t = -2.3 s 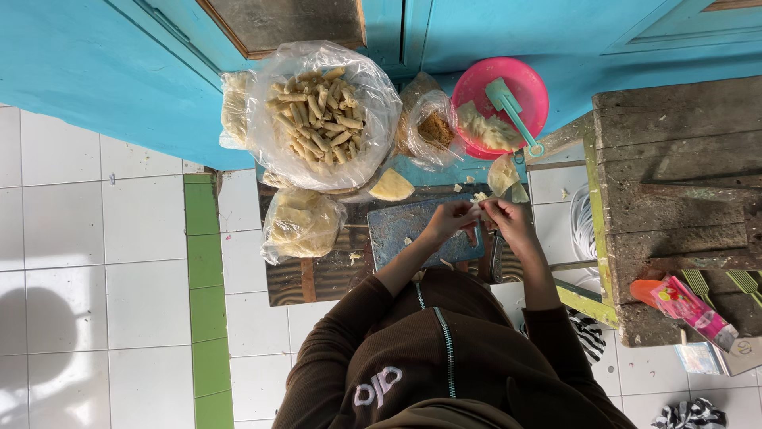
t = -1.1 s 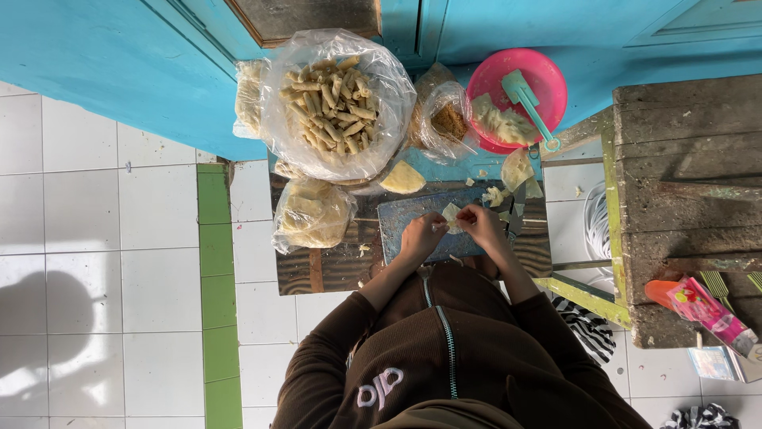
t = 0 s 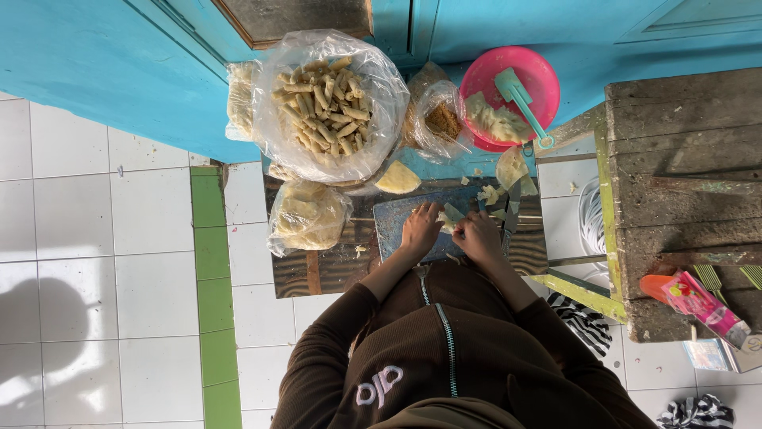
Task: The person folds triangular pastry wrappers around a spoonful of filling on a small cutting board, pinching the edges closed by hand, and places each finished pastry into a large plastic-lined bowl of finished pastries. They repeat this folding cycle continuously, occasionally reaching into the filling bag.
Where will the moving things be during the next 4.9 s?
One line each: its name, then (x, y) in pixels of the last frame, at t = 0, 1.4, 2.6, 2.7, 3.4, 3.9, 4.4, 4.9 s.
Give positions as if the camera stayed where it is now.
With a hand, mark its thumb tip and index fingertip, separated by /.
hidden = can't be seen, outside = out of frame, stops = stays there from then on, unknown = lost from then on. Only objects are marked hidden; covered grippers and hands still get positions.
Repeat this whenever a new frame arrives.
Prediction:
right hand: (455, 233)/(459, 231) (455, 224)/(463, 221) (466, 181)/(456, 172) (464, 211)/(444, 201) (462, 210)/(443, 199) (470, 215)/(445, 202) (461, 141)/(465, 126) (466, 133)/(467, 126)

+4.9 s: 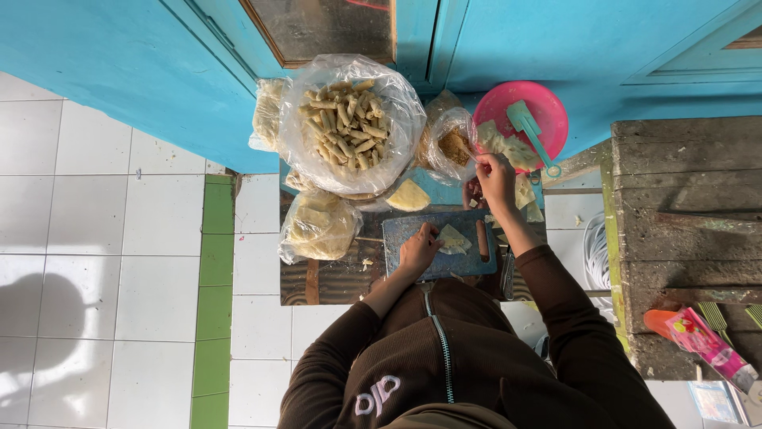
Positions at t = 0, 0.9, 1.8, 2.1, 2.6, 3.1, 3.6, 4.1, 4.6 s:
small clear plastic spoon: (466, 150) (470, 221) (466, 245) (474, 210) (457, 153) hidden hidden hidden hidden
left hand: (444, 241)/(434, 231) (444, 246)/(434, 233) (454, 249)/(437, 233) (444, 247)/(432, 232) (440, 246)/(436, 227) (441, 256)/(440, 232) (446, 245)/(444, 243) (446, 236)/(443, 233) (452, 248)/(452, 238)
right hand: (476, 159)/(477, 152) (491, 238)/(489, 231) (491, 251)/(489, 245) (496, 226)/(493, 217) (464, 203)/(475, 200) (461, 248)/(464, 239) (462, 259)/(460, 242) (456, 240)/(457, 234) (461, 243)/(460, 231)

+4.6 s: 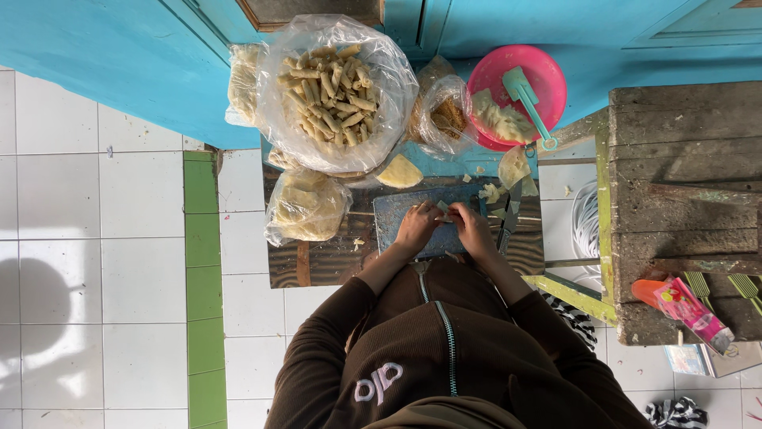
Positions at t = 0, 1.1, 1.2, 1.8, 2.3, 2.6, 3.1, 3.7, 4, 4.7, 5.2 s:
triangular pastry wrapper: (443, 211) (441, 210) (441, 211) (441, 208) (441, 207) (442, 202) (342, 9) hidden hidden hidden hidden
triangular pastry wrapper: hidden hidden hidden hidden hidden hidden hidden (400, 175) (418, 167) (436, 212) (431, 200)
left hand: (443, 222)/(443, 213) (437, 219)/(438, 214) (438, 219)/(437, 213) (438, 211)/(436, 208) (437, 205)/(427, 199) (406, 201)/(400, 193) (386, 178)/(381, 167) (394, 179)/(392, 171) (396, 180)/(392, 171) (431, 256)/(426, 226) (424, 245)/(417, 212)
right hand: (452, 217)/(451, 206) (448, 215)/(447, 208) (448, 217)/(446, 210) (446, 209)/(447, 204) (452, 211)/(445, 201) (448, 206)/(444, 193) (392, 121)/(397, 115) (399, 167)/(399, 164) (440, 145)/(437, 144) (445, 256)/(440, 223) (441, 243)/(443, 205)

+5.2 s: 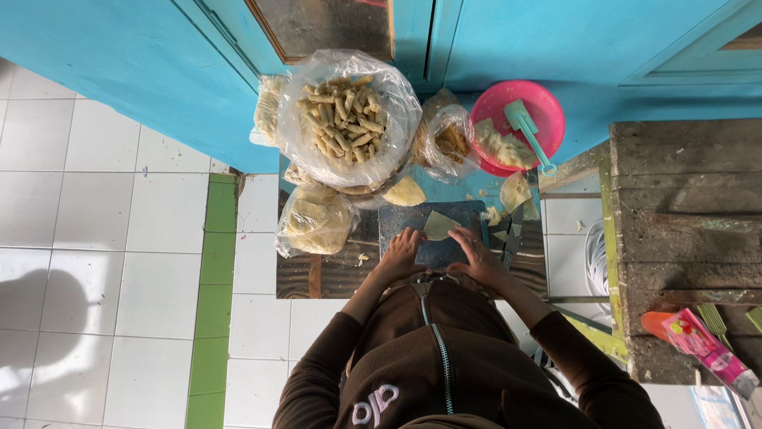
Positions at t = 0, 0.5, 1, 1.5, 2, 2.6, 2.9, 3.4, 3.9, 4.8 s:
left hand: (431, 271)/(425, 237) (430, 229)/(421, 226) (451, 225)/(441, 217) (432, 234)/(422, 224) (435, 234)/(425, 225) (434, 235)/(424, 226) (435, 236)/(425, 227) (436, 237)/(425, 228) stops
right hand: (448, 269)/(450, 231) (474, 168)/(482, 133) (481, 167)/(493, 149) (449, 221)/(437, 213) (461, 233)/(444, 209) (459, 239)/(435, 220) (464, 234)/(438, 212) (461, 242)/(452, 226) (471, 162)/(470, 153) (469, 163)/(468, 158)

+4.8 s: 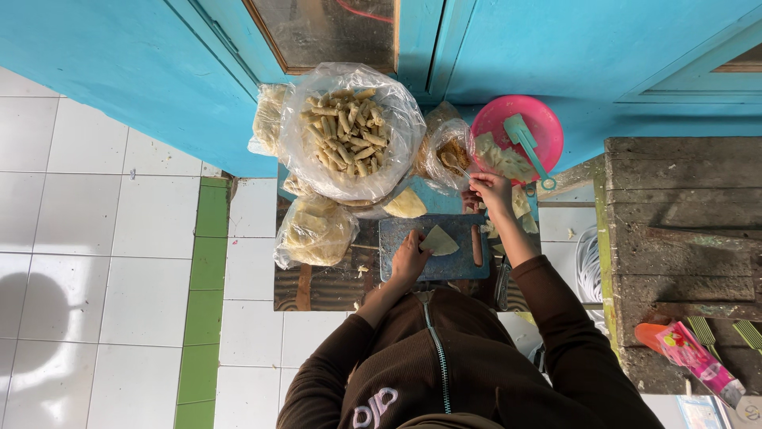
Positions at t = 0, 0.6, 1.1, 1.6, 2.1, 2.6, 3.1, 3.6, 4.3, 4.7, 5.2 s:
triangular pastry wrapper: (438, 242) (439, 241) (440, 241) (441, 242) (438, 241) (438, 237) (436, 237) (437, 238) (436, 231) (444, 221) (326, 88)
small clear plastic spoon: (460, 170) (454, 248) (456, 242) (458, 163) hidden hidden hidden hidden hidden hidden hidden
left hand: (432, 250)/(422, 238) (434, 251)/(423, 238) (435, 251)/(424, 237) (432, 253)/(424, 234) (429, 254)/(432, 248) (431, 237)/(429, 234) (436, 242)/(430, 237) (434, 245)/(434, 241) (422, 228)/(414, 227) (396, 213)/(388, 208) (402, 209)/(398, 206)
right hand: (465, 172)/(465, 167) (468, 254)/(464, 246) (482, 252)/(474, 243) (457, 189)/(467, 181) (441, 253)/(446, 240) (441, 241)/(446, 233) (442, 239)/(444, 235) (440, 245)/(440, 237) (451, 244)/(444, 225) (447, 220)/(448, 207) (410, 196)/(411, 192)

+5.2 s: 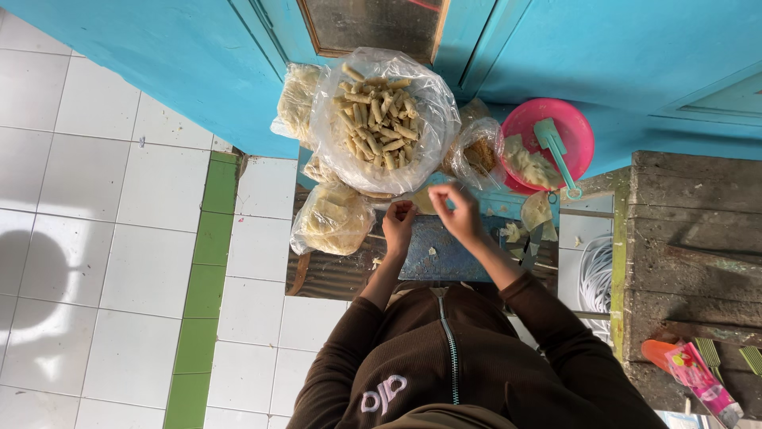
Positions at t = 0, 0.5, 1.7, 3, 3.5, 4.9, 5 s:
triangular pastry wrapper: hidden (425, 199) (449, 232) (458, 235) (459, 231) stops
left hand: (415, 203)/(411, 199) (415, 205)/(417, 199) (449, 235)/(436, 224) stops
right hand: (427, 191)/(429, 187) (422, 201)/(427, 198) (456, 236)/(461, 219) (462, 238)/(456, 218) (478, 235)/(463, 217) (472, 232)/(459, 208) (475, 236)/(455, 211)

